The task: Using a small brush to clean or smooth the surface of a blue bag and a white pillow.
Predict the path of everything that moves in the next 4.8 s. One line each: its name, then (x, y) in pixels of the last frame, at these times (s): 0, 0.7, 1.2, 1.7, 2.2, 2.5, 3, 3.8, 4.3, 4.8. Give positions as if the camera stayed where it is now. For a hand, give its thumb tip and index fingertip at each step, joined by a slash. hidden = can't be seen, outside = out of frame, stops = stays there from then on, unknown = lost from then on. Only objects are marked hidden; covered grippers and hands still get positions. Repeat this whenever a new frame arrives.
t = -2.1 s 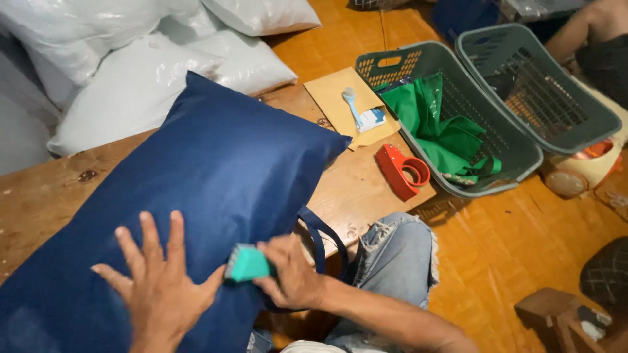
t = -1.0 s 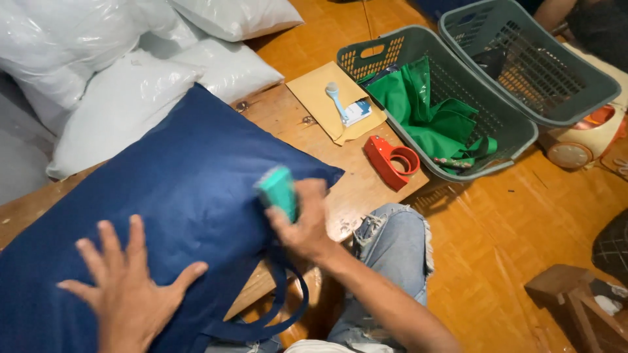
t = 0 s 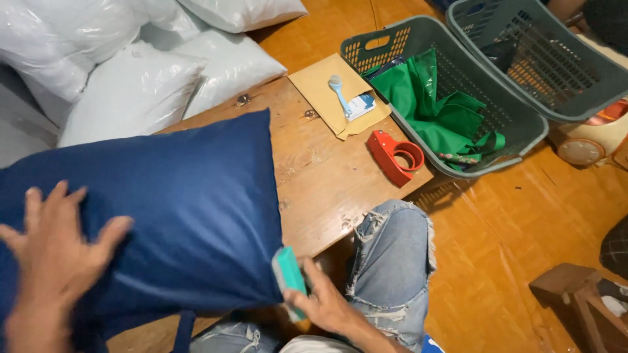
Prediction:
stuffed navy blue bag: (113, 233) (113, 248) (120, 240) (117, 230) (115, 233) (119, 232) (123, 233) (121, 233) (126, 231) (128, 228)
teal scrub brush: (290, 279) (243, 177) (216, 181) (204, 149) (258, 138) (292, 112) (261, 146) (262, 125) (268, 150) (272, 167)
left hand: (127, 223)/(79, 199) (245, 251)/(190, 200) (248, 249)/(197, 197) (256, 245)/(203, 194) (258, 241)/(210, 193) (254, 242)/(206, 191) (262, 238)/(214, 189) (259, 219)/(225, 176) (259, 219)/(224, 177) (262, 219)/(229, 176)
right hand: (290, 295)/(289, 268) (240, 198)/(229, 168) (219, 202)/(200, 178) (210, 162)/(196, 142) (260, 142)/(256, 129) (292, 120)/(300, 97) (262, 151)/(264, 126) (261, 133)/(266, 106) (265, 156)/(278, 114) (269, 176)/(272, 150)

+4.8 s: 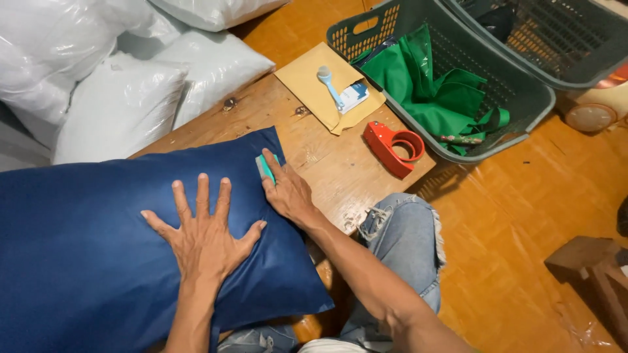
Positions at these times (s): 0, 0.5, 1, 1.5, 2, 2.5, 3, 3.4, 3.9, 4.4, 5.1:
stuffed navy blue bag: (126, 250) (125, 253) (129, 250) (129, 260) (123, 270) (127, 260) (127, 264) (124, 263) (122, 267) (131, 265) (138, 255)
teal scrub brush: (268, 169) (281, 164) (278, 192) (314, 190) (257, 161) (261, 197) (300, 191) (265, 215) (286, 213) (313, 189) (277, 190)
left hand: (262, 225)/(224, 184) (260, 230)/(221, 187) (259, 233)/(225, 188) (255, 233)/(214, 190) (239, 221)/(192, 184) (249, 224)/(219, 184) (253, 227)/(218, 185) (249, 224)/(216, 185) (249, 228)/(216, 187) (247, 230)/(210, 186) (244, 227)/(209, 183)
right hand: (266, 179)/(267, 150) (282, 168)/(288, 135) (275, 201)/(275, 173) (315, 186)/(320, 170) (257, 169)/(263, 132) (256, 210)/(258, 178) (291, 203)/(288, 174) (260, 231)/(260, 197) (280, 226)/(280, 194) (311, 194)/(318, 180) (287, 203)/(273, 173)

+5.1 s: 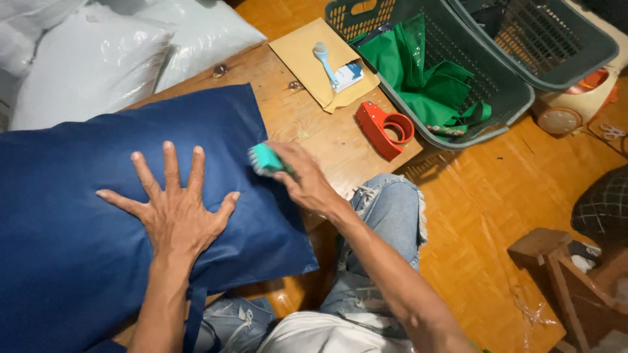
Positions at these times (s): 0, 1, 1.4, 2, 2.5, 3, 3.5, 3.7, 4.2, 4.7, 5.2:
stuffed navy blue bag: (118, 218) (96, 224) (88, 209) (91, 213) (83, 213) (84, 220) (98, 215) (90, 215) (84, 214) (86, 221) (96, 214)
teal scrub brush: (268, 161) (262, 208) (267, 199) (239, 192) (234, 259) (245, 198) (299, 218) (237, 252) (218, 188) (260, 293) (269, 331)
left hand: (232, 196)/(196, 149) (177, 234)/(96, 223) (168, 224)/(84, 219) (216, 266)/(242, 245) (202, 273)/(228, 268) (227, 263)/(251, 240) (249, 269)/(240, 248) (266, 272)/(256, 253) (229, 292)/(236, 276) (225, 303)/(235, 279) (221, 306)/(234, 328)
right hand: (277, 175)/(265, 143) (256, 224)/(252, 201) (264, 203)/(256, 189) (239, 211)/(234, 168) (248, 256)/(222, 253) (243, 218)/(246, 158) (298, 230)/(299, 196) (240, 274)/(222, 242) (218, 203)/(216, 163) (266, 309)/(250, 272) (276, 343)/(255, 321)

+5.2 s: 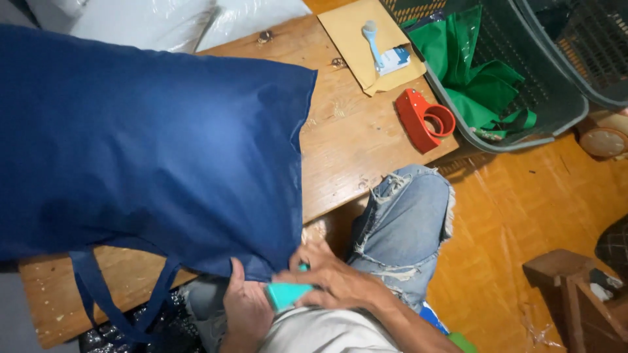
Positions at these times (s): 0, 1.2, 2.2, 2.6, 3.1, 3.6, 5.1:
stuffed navy blue bag: (137, 152) (141, 156) (153, 163) (129, 151) (132, 138) (124, 157) (151, 153)
teal scrub brush: (289, 292) (277, 97) (207, 101) (188, 267) (167, 256) (264, 178) (258, 156)
left hand: (237, 264)/(248, 287) (267, 272)/(257, 256) (217, 260)/(216, 255) (203, 271)/(211, 265) (186, 259)/(199, 248) (102, 265)/(103, 284) (244, 175)/(189, 108)
right hand: (295, 304)/(274, 281) (270, 108)/(270, 79) (208, 116)/(205, 77) (195, 275)/(168, 265) (181, 265)/(154, 241) (265, 194)/(267, 146) (253, 176)/(243, 147)

